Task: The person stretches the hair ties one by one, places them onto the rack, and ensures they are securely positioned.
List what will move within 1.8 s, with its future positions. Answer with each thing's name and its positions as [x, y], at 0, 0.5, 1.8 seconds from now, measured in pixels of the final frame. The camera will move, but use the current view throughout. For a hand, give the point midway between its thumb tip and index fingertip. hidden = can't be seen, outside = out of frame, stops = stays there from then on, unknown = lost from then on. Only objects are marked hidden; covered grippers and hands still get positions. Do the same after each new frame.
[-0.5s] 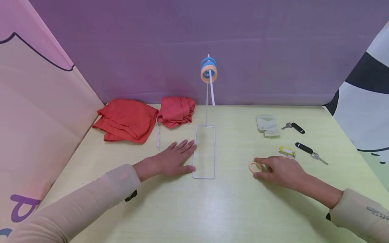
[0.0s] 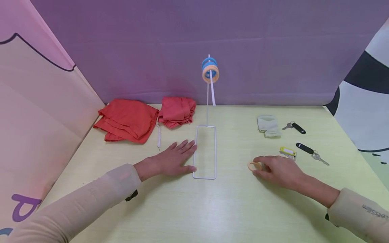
peach hair tie: [254, 166] [251, 153] [215, 88]
right hand: [247, 167] [243, 154] [210, 90]

